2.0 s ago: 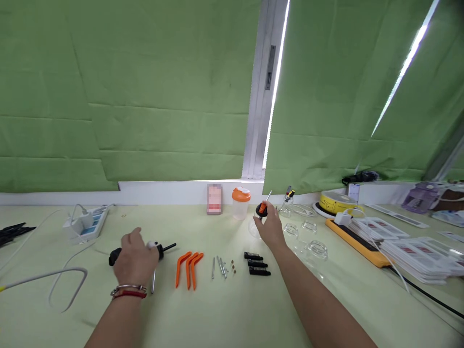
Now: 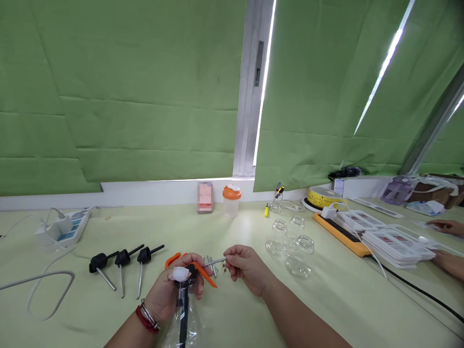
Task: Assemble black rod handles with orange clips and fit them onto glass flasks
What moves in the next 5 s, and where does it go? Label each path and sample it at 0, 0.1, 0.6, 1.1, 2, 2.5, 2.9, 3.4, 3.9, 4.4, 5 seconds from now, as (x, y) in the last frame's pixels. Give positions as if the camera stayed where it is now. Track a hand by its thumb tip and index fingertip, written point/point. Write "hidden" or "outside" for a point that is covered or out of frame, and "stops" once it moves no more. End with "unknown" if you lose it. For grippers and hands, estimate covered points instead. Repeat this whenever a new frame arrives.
clear flask with black spray head and orange lever: (184, 304) (184, 303) (183, 301) (183, 301) (181, 299) (184, 287) (205, 268) (198, 271) (198, 267) (198, 265) (200, 271)
left hand: (192, 274)/(202, 265) (192, 272)/(203, 265) (190, 271)/(202, 263) (190, 271)/(201, 263) (182, 262)/(194, 253) (178, 251)/(184, 247) (186, 248)/(192, 257) (185, 247)/(187, 267) (183, 245)/(182, 265) stops
right hand: (225, 252)/(226, 260) (226, 250)/(226, 261) (226, 252)/(227, 259) (225, 258)/(226, 256) (230, 273)/(225, 277) (219, 263)/(221, 277) (222, 257)/(218, 258) (219, 292)/(201, 275) (217, 287)/(217, 245) (221, 274)/(223, 240) (219, 270)/(219, 246)

